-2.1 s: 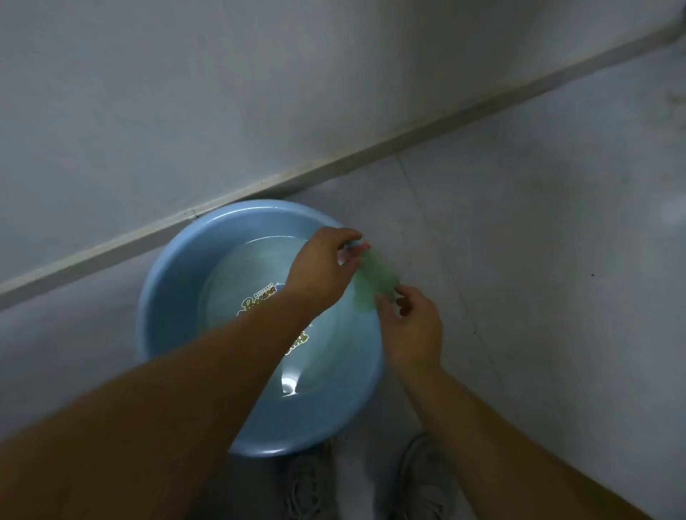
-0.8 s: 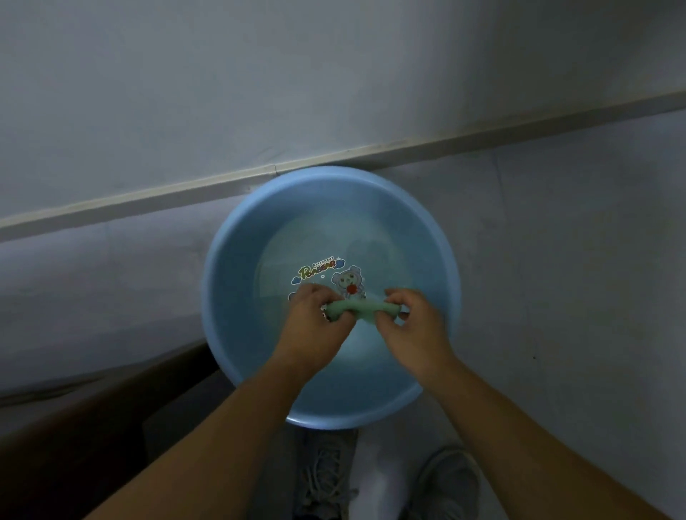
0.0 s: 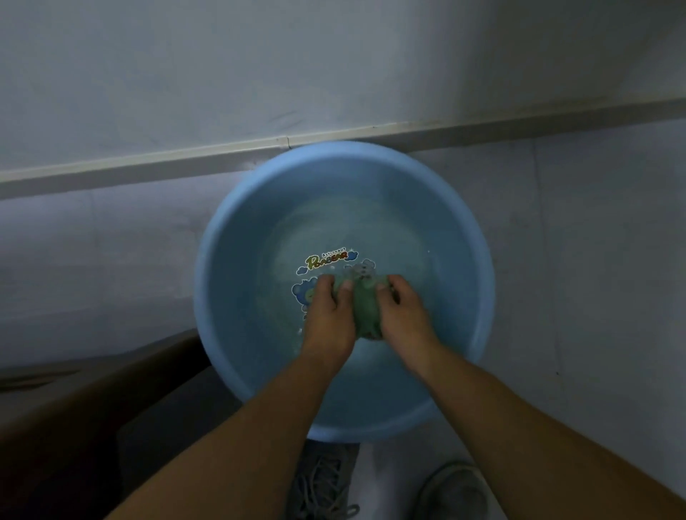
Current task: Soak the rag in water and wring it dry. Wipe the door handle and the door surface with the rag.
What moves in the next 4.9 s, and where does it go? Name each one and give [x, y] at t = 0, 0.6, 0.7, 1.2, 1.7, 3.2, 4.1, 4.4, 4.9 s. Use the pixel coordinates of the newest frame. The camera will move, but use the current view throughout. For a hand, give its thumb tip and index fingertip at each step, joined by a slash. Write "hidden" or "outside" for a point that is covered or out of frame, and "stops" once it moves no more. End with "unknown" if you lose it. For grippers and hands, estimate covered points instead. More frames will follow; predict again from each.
left hand: [345, 283]/[347, 295] [344, 278]/[363, 300] [344, 281]/[361, 302] [353, 261]/[381, 293] [343, 285]/[361, 302] unknown
right hand: [380, 284]/[372, 291] [362, 276]/[349, 300] [364, 281]/[350, 302] [367, 267]/[348, 281] [361, 286]/[352, 307] unknown

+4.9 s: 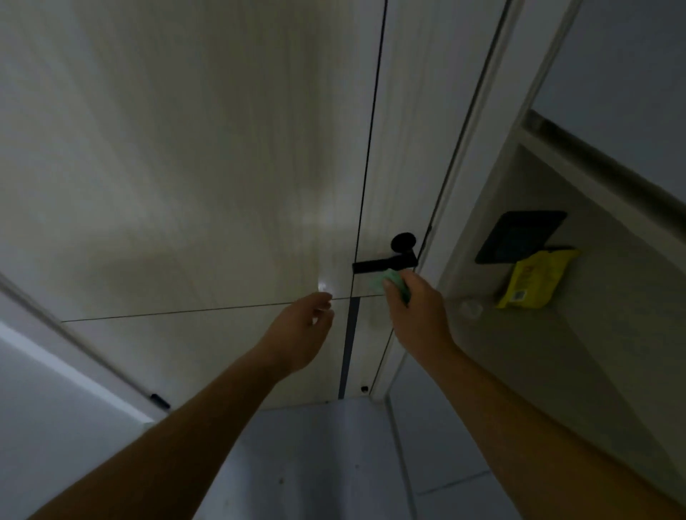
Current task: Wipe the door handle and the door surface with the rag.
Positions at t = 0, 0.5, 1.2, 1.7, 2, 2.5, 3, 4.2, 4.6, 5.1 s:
green rag with pink trim: [393, 282] [400, 250] [398, 246] [417, 253] [400, 273] [363, 282] [392, 279] hidden hidden hidden
left hand: [329, 308]/[330, 293] [347, 270]/[353, 264] [350, 265]/[351, 261] [352, 263]/[354, 267] [355, 265]/[353, 269] [354, 268]/[349, 288] [344, 257]/[340, 276] unknown
right hand: [387, 281]/[385, 289] [392, 275]/[392, 257] [397, 254]/[400, 238] [409, 257]/[413, 248] [407, 267]/[402, 261] [375, 276]/[366, 269] [402, 272]/[391, 273] unknown

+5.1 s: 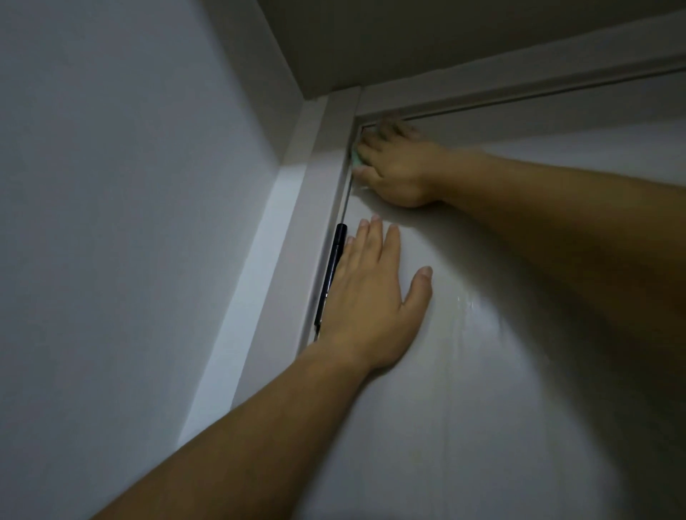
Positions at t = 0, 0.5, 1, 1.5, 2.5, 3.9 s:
green rag with pink trim: [359, 159] [374, 172] [394, 153] [434, 158] [550, 166] outside
left hand: [424, 266]/[391, 217] [424, 269]/[392, 217] [424, 270]/[392, 215] [424, 273]/[394, 216] [525, 254]/[502, 202] outside/[642, 167]
right hand: [352, 167]/[357, 142] [377, 173]/[364, 141] [371, 171]/[384, 126] [410, 201]/[420, 151] [538, 187]/[529, 132] outside

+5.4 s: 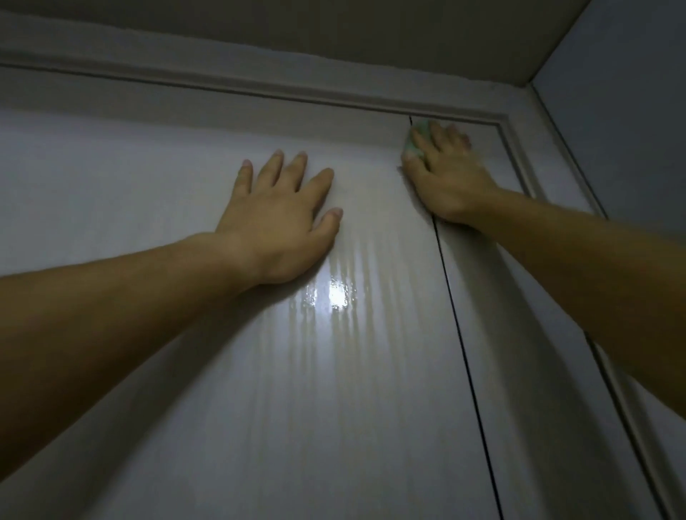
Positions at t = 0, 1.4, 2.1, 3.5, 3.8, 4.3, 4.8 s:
green rag with pink trim: [418, 140] [430, 218] [398, 209] [363, 200] [347, 177] [258, 180] [304, 243]
left hand: [335, 207]/[325, 164] [355, 218]/[340, 174] [370, 248]/[359, 200] [296, 274]/[303, 216] [249, 261]/[252, 208] [214, 265]/[219, 205] [221, 292]/[233, 232]
right hand: [407, 153]/[418, 125] [424, 242]/[429, 192] [393, 236]/[394, 184] [351, 220]/[364, 174] [342, 189]/[354, 151] [249, 201]/[252, 156] [309, 271]/[303, 217]

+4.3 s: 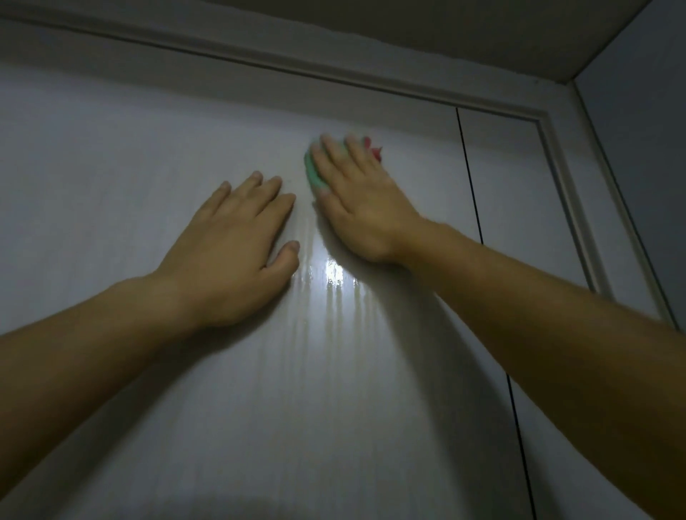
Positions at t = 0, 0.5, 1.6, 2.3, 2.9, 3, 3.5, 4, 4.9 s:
green rag with pink trim: [325, 164] [368, 225] [411, 254] [299, 221] [243, 194] [243, 187] [226, 136] [142, 175] [42, 161]
left hand: [297, 241]/[291, 186] [306, 265]/[304, 211] [295, 275]/[289, 214] [217, 254]/[213, 199] [188, 245]/[204, 193] [187, 248]/[204, 195] [145, 244]/[149, 187] [81, 247]/[89, 184] outside
right hand: [318, 184]/[318, 140] [373, 251]/[366, 202] [401, 280]/[412, 225] [298, 254]/[294, 199] [236, 224]/[235, 169] [241, 214]/[236, 161] [218, 153]/[225, 109] [137, 204]/[127, 147] [34, 180]/[29, 125]

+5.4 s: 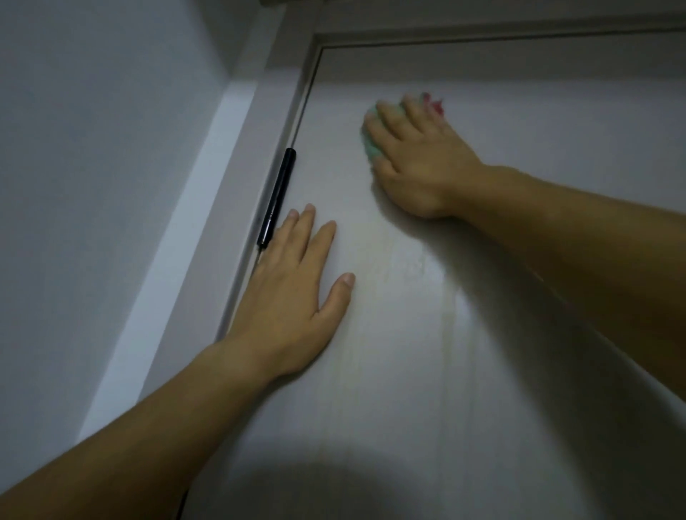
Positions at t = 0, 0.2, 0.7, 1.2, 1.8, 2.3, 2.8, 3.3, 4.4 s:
green rag with pink trim: [378, 132] [341, 157] [312, 157] [294, 228] [429, 180] [474, 245] [577, 193] [628, 208] outside
left hand: [347, 273]/[329, 212] [334, 292]/[321, 228] [310, 319]/[294, 252] [305, 341]/[289, 273] [314, 335]/[303, 276] [431, 330]/[421, 263] [437, 334]/[425, 278] [534, 329]/[509, 268] outside
right hand: [368, 152]/[367, 109] [336, 177]/[327, 134] [305, 174]/[301, 133] [294, 255]/[276, 210] [414, 215]/[419, 164] [465, 296]/[449, 224] [570, 234]/[561, 173] [615, 257]/[605, 189] outside

